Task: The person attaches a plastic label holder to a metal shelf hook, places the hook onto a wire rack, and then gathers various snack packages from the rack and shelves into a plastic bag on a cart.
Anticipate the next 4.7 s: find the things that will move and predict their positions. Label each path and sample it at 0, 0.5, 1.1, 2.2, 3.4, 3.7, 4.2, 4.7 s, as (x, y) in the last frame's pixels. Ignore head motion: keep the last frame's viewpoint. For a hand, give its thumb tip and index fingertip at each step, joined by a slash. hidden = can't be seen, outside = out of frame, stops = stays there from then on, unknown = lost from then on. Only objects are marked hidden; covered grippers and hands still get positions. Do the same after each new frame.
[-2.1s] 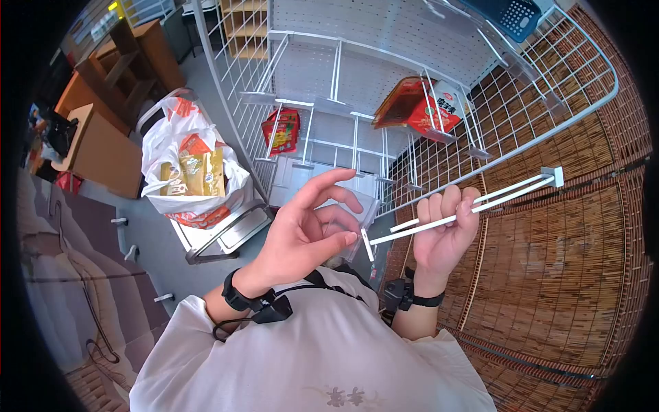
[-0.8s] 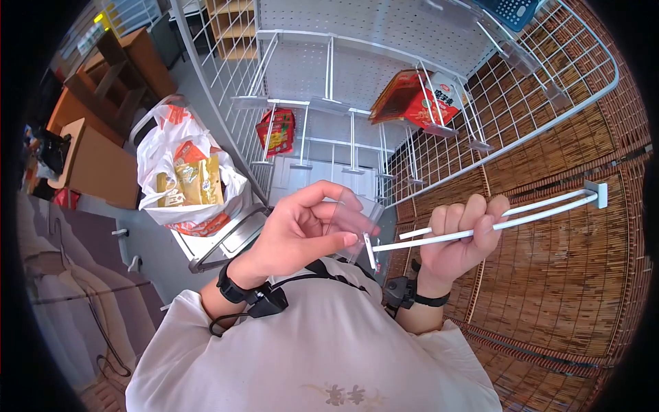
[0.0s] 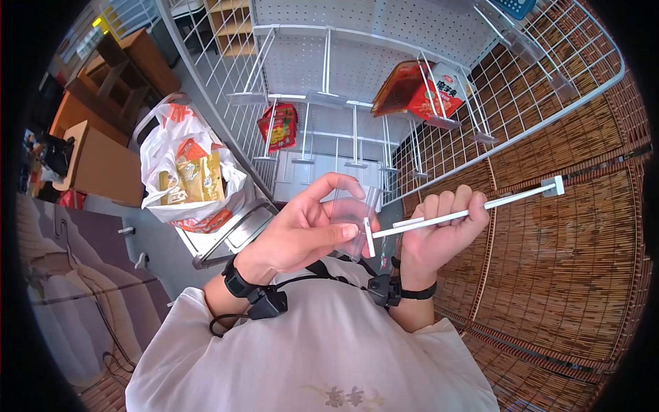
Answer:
white metal shelf hook: (465, 213) (461, 203) (452, 231) (470, 235) (485, 232) (486, 225) (476, 246) (467, 230)
clear plastic label holder: (353, 220) (345, 202) (357, 228) (328, 208) (345, 260) (343, 259) (338, 233) (340, 214)
left hand: (352, 233)/(363, 194) (347, 219)/(352, 173) (351, 236)/(362, 195) (341, 229)/(347, 170) (341, 239)/(354, 226) (340, 240)/(355, 229) (337, 228)/(356, 215) (340, 240)/(360, 180)
right hand: (473, 195)/(466, 209) (464, 185)/(462, 200) (437, 204)/(457, 220) (425, 218)/(460, 224) (442, 237)/(470, 222) (438, 229)/(466, 217) (440, 230)/(469, 238) (453, 208)/(471, 222)

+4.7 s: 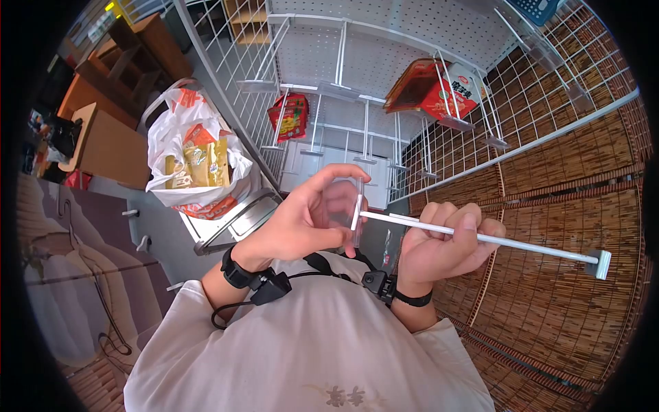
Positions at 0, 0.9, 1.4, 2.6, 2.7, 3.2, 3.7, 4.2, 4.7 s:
white metal shelf hook: (476, 236) (488, 206) (521, 202) (529, 198) (528, 198) (530, 203) (532, 207) (486, 190) (477, 188)
clear plastic label holder: (346, 209) (348, 199) (399, 206) (442, 216) (444, 218) (456, 225) (452, 228) (469, 221) (480, 216)
left hand: (344, 237)/(369, 176) (356, 211)/(371, 172) (408, 213)/(416, 179) (453, 220)/(454, 193) (455, 221)/(455, 194) (467, 224)/(466, 197) (461, 211)/(462, 201) (467, 206)/(462, 189) (467, 203)/(476, 189)
right hand: (463, 212)/(480, 228) (434, 185)/(465, 200) (476, 188)/(502, 199) (516, 188)/(526, 194) (518, 187)/(526, 194) (524, 194)/(528, 201) (528, 199)/(530, 205) (489, 177)/(488, 198) (477, 175)/(477, 197)

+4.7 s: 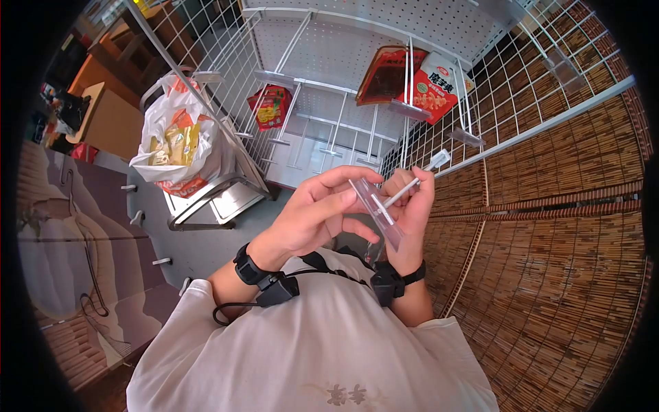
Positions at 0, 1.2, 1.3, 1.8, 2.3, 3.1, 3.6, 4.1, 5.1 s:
white metal shelf hook: (414, 183) (282, 255) (280, 257) (382, 241) (427, 184) (389, 165) (338, 117) (320, 83) (329, 88)
clear plastic label holder: (376, 211) (347, 181) (345, 179) (323, 170) (307, 167) (310, 232) (296, 214) (296, 166) (292, 149)
left hand: (351, 191)/(378, 177) (341, 182)/(354, 180) (335, 170)/(349, 167) (310, 156)/(326, 148) (305, 187)/(313, 151) (314, 209)/(327, 221) (294, 203)/(308, 207) (305, 159)/(307, 162) (280, 130)/(294, 145)
right hand: (414, 167)/(415, 194) (316, 219)/(329, 216) (305, 222)/(312, 222) (340, 188)/(359, 182) (396, 178)/(409, 156) (393, 150)/(374, 150) (340, 108)/(308, 115) (331, 84)/(314, 85) (332, 81)/(319, 75)

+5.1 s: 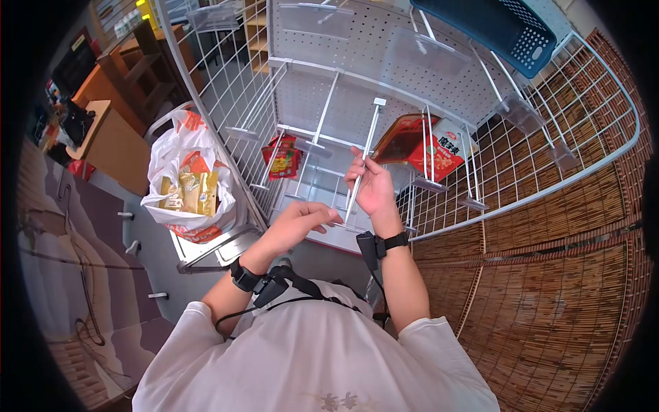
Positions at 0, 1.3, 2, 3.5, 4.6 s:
white metal shelf hook: (364, 162) (392, 185) (447, 258) (427, 246) (432, 275)
clear plastic label holder: (341, 227) (314, 235) (343, 225) (329, 239) (323, 226)
left hand: (332, 211)/(340, 221) (308, 217)/(326, 205) (338, 258)/(361, 241) (354, 260)/(345, 211) (333, 222)/(329, 197)
right hand: (366, 155)/(354, 148) (381, 179)/(374, 195) (424, 238)/(423, 246) (420, 227)/(425, 232) (392, 245)/(414, 248)

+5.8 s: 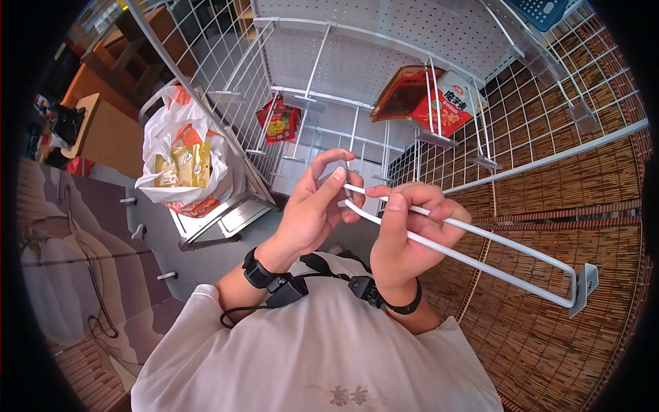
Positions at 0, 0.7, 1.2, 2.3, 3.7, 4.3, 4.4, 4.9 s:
white metal shelf hook: (458, 237) (466, 219) (478, 209) (481, 228) (424, 203) (380, 208) (375, 209) (365, 201)
clear plastic label holder: (336, 181) (334, 189) (334, 202) (343, 217) (351, 232) (359, 262) (356, 257) (360, 262)
left hand: (339, 168)/(352, 156) (340, 171)/(357, 172) (338, 182)/(361, 184) (341, 186)/(364, 206) (358, 218)/(373, 212) (363, 276)/(384, 254) (358, 270)/(378, 245) (351, 288)/(376, 242)
right hand: (387, 195)/(433, 206) (415, 187)/(444, 197) (404, 188)/(444, 192) (421, 212)/(451, 213) (428, 184)/(422, 196) (382, 180)/(360, 187) (376, 181)/(351, 192) (365, 190)/(345, 188)

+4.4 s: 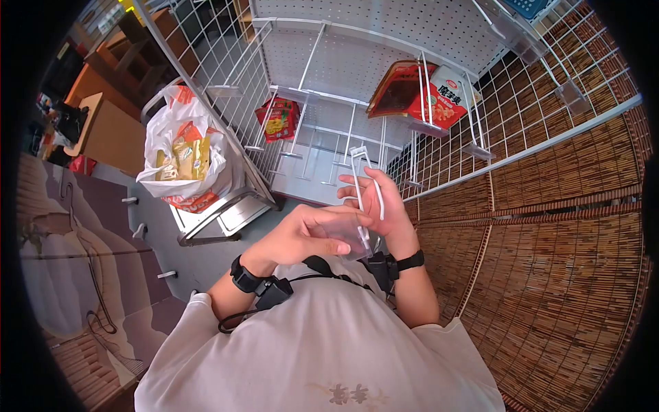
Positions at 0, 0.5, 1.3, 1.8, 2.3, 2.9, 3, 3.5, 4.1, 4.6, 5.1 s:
white metal shelf hook: (367, 196) (357, 188) (347, 174) (377, 96) (371, 66) (376, 69) (376, 71) (373, 72) (375, 66) (374, 75) (374, 75)
clear plastic label holder: (345, 237) (349, 240) (351, 231) (359, 171) (362, 106) (365, 114) (367, 117) (366, 115) (365, 109) (367, 115) (367, 115)
left hand: (346, 251)/(367, 225) (339, 267)/(363, 220) (351, 242)/(363, 218) (356, 178)/(382, 173) (365, 101)/(380, 95) (370, 99)/(380, 96) (369, 108)/(381, 100) (368, 111)/(382, 100) (364, 113)/(386, 94) (415, 59)/(406, 38) (383, 47)/(379, 28)
right hand: (367, 168)/(344, 179) (357, 177)/(338, 175) (348, 170)/(329, 168) (388, 81)/(361, 88) (369, 47)/(363, 52) (374, 53)/(369, 69) (374, 57)/(369, 71) (372, 55)/(367, 62) (373, 55)/(368, 62) (361, 137)/(356, 137) (352, 189)/(351, 189)

